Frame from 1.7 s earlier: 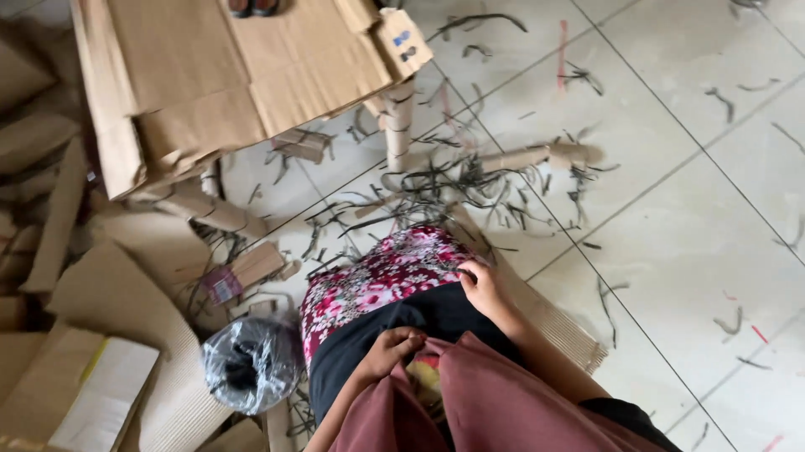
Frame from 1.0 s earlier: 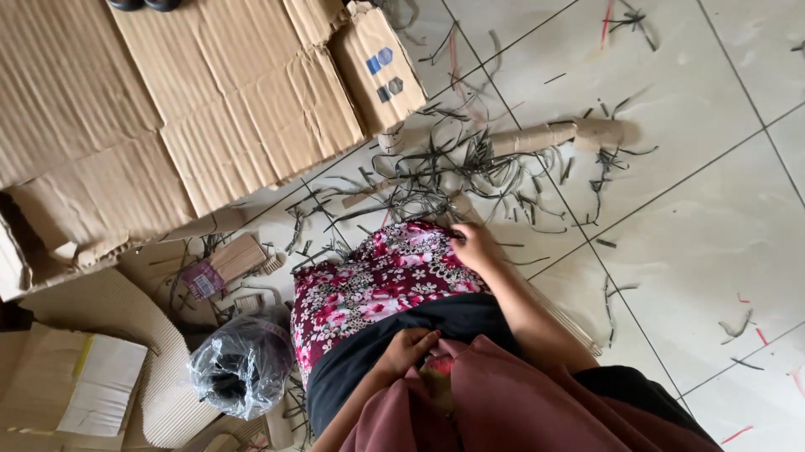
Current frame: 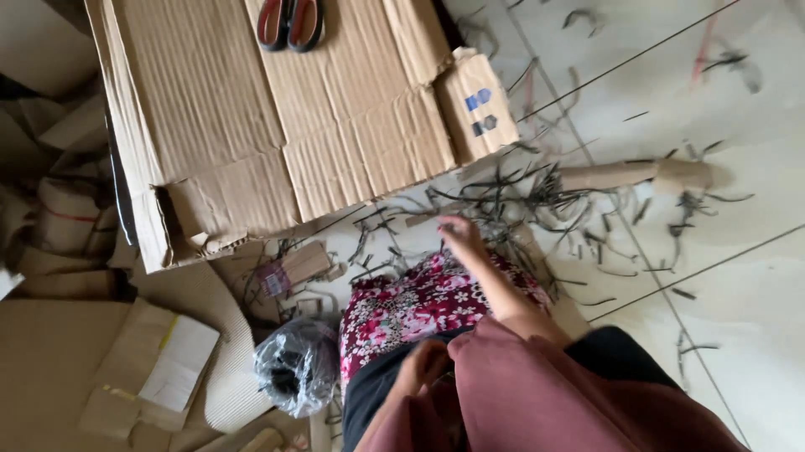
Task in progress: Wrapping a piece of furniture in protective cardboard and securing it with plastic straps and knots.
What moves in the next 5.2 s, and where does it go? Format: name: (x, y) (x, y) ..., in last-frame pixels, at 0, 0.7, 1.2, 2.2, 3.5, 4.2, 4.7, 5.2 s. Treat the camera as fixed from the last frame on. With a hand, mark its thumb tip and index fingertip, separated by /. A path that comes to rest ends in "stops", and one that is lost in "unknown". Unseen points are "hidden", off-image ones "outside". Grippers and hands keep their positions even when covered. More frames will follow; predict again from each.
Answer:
black plastic strap: (441, 244) (469, 332) (521, 331) (514, 365) (498, 372) (501, 372) (508, 372) (514, 363)
left hand: (442, 361)/(444, 351) (384, 360)/(398, 361) (418, 364)/(426, 354) (519, 369)/(505, 355) (494, 365)/(494, 360) (498, 384)/(503, 379) (497, 381)/(499, 380) (508, 391)/(505, 377)
right hand: (437, 229)/(438, 219) (558, 311)/(558, 307) (563, 304)/(557, 299) (505, 356)/(513, 373) (509, 369)/(507, 353) (507, 361)/(518, 352) (512, 373)/(529, 370) (518, 361)/(528, 342)

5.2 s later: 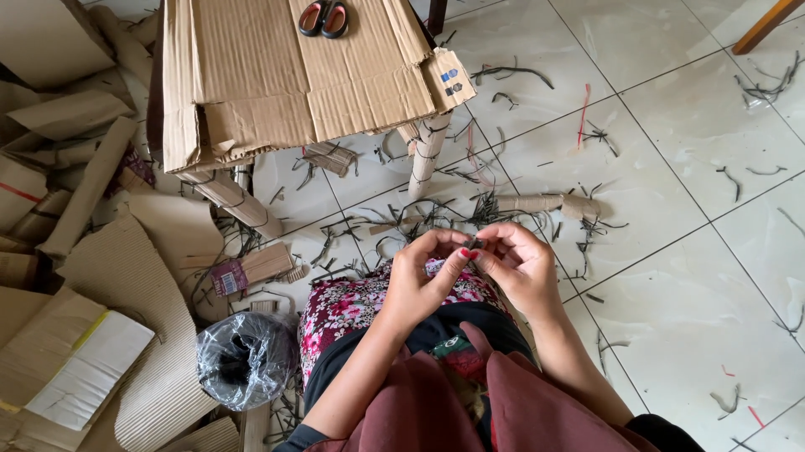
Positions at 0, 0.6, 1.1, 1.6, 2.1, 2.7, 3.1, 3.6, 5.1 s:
black plastic strap: (472, 245) (459, 240) (441, 252) (504, 251) (439, 241) (439, 251) (481, 245) (446, 256) (459, 256)
left hand: (468, 251)/(467, 244) (441, 226)/(452, 230) (397, 206)/(408, 206) (419, 297)/(428, 274) (371, 240)/(377, 201) (401, 252)/(400, 224) (411, 251)/(421, 267) (381, 237)/(398, 218) (423, 252)/(435, 264)
right hand: (473, 254)/(481, 240) (475, 251)/(482, 251) (462, 289)/(481, 296) (590, 193)/(575, 212) (511, 234)/(501, 253) (485, 289)/(477, 277) (557, 209)/(543, 240) (503, 252)/(497, 249) (480, 253)/(486, 231)

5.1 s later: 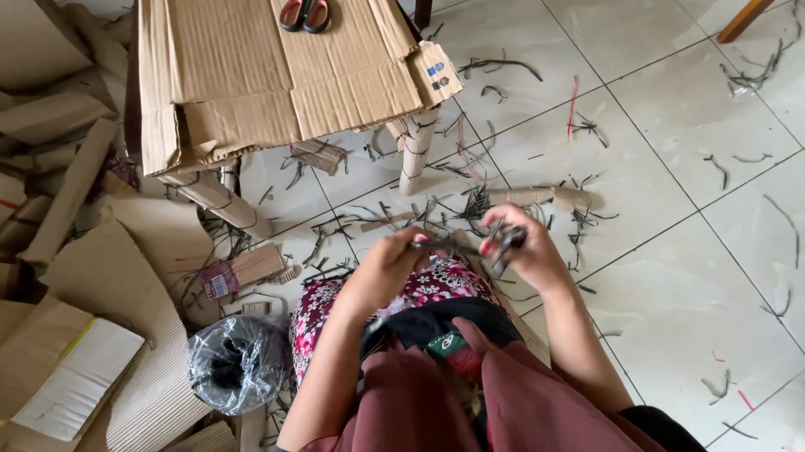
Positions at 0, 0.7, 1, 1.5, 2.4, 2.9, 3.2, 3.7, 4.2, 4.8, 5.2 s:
black plastic strap: (455, 247) (455, 249) (444, 233) (451, 233) (474, 229) (411, 247) (390, 230) (405, 248) (434, 237) (422, 254) (424, 245)
left hand: (418, 244)/(431, 255) (424, 252)/(425, 266) (402, 239)/(375, 230) (362, 219)/(372, 241) (383, 223)/(391, 232) (338, 205)/(350, 206) (337, 208)/(354, 219) (371, 221)/(382, 233) (411, 259)/(351, 224) (407, 244)/(417, 244) (433, 257)/(429, 270)
right hand: (476, 244)/(482, 221) (467, 248)/(482, 232) (490, 205)/(497, 222) (526, 198)/(529, 224) (576, 189)/(571, 222) (462, 247)/(474, 268) (439, 279)/(448, 297) (458, 203)/(424, 233) (452, 208)/(446, 207) (439, 265)/(421, 266) (441, 272)/(444, 270)

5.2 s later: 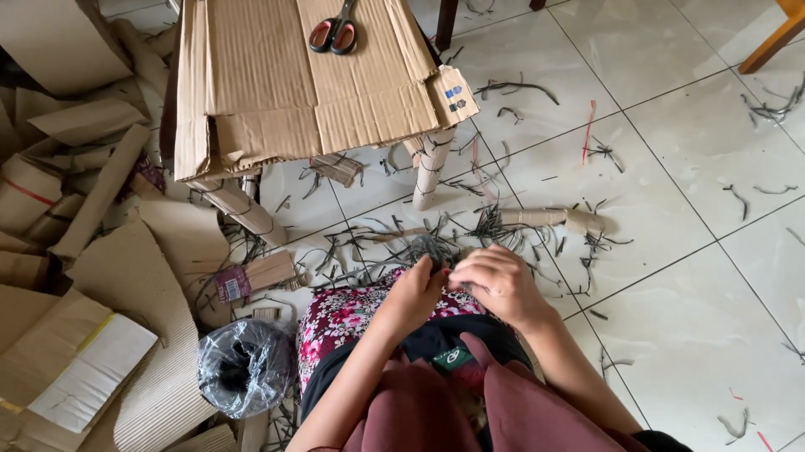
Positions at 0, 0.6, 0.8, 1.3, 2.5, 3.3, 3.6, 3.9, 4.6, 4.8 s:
black plastic strap: (434, 257) (451, 264) (448, 262) (448, 262) (438, 261) (451, 265) (451, 265) (455, 270) (447, 263) (448, 263)
left hand: (442, 270)/(438, 282) (445, 269)/(445, 259) (447, 269)/(448, 255) (442, 265)/(440, 260) (435, 266)/(430, 267) (453, 272)/(445, 267) (448, 271)/(437, 252) (450, 275)/(440, 248) (438, 273)/(414, 231) (436, 268)/(415, 222)
right hand: (450, 284)/(453, 282) (458, 253)/(462, 250) (453, 257)/(457, 258) (452, 274)/(454, 261) (440, 284)/(442, 263) (455, 261)/(465, 264) (458, 263)/(458, 261) (457, 266)/(462, 262) (448, 273)/(450, 262) (455, 266)/(454, 263)

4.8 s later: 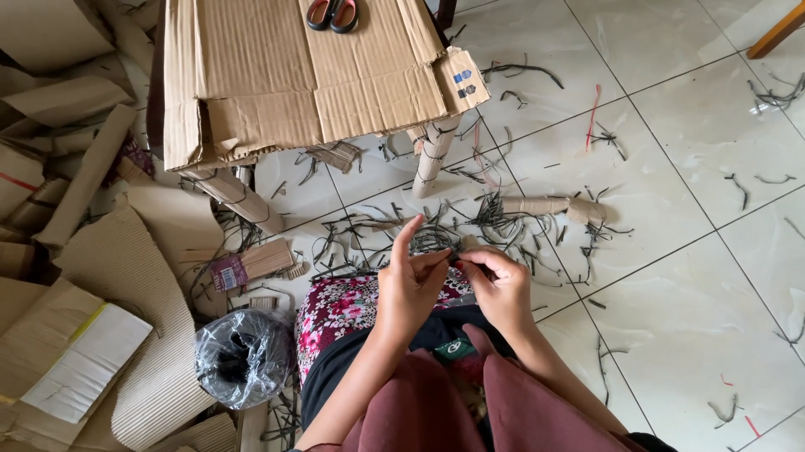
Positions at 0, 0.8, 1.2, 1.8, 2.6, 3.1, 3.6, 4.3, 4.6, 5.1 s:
black plastic strap: (453, 259) (442, 251) (443, 245) (442, 248) (450, 231) (434, 236) (459, 232) (363, 76) outside (189, 39)
left hand: (440, 264)/(418, 216) (431, 238)/(431, 246) (454, 262)/(432, 227) (449, 269)/(445, 254) (405, 275)/(410, 288) (409, 249)/(428, 255) (408, 220)/(426, 241) (194, 101)/(209, 95) (94, 63)/(113, 61) (43, 57)/(70, 62)
right hand: (460, 262)/(459, 259) (453, 263)/(448, 257) (455, 259)/(455, 254) (461, 241)/(451, 231) (496, 184)/(497, 191) (475, 256)/(487, 261) (510, 247)/(540, 256) (543, 49)/(535, 40) outside (328, 21)/(309, 19)

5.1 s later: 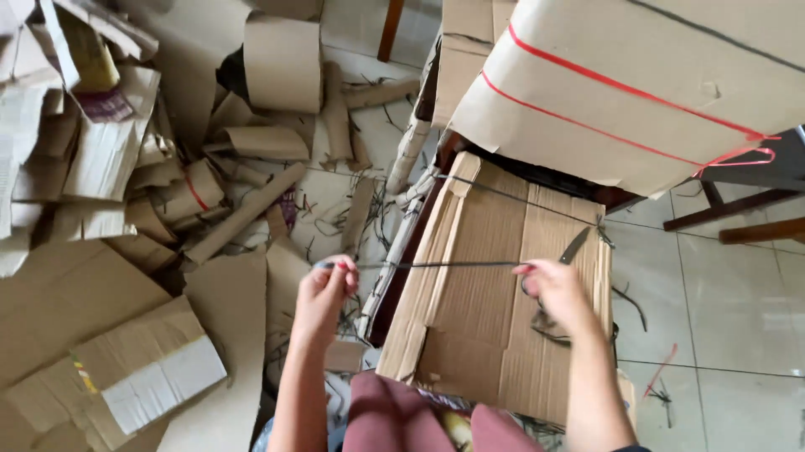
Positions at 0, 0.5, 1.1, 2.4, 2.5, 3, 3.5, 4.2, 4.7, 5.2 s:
black plastic strap: (434, 265) (438, 275) (387, 263) (381, 308) (381, 304) (384, 288) (411, 249) (435, 216) (445, 197) (481, 182)
left hand: (340, 259)/(355, 268) (409, 260)/(417, 268) (286, 251)/(303, 258) (278, 342)/(285, 346) (282, 349)/(284, 349) (310, 341)/(312, 335) (314, 304)/(322, 301) (343, 323)/(360, 301) outside (367, 446)/(360, 426)
right hand: (535, 283)/(519, 270) (471, 284)/(453, 283) (590, 257)/(589, 253) (312, 360)/(321, 337) (304, 361)/(332, 332) (303, 332)/(301, 337) (360, 401)/(346, 371) outside (387, 344)/(384, 349) (375, 365)/(388, 349)

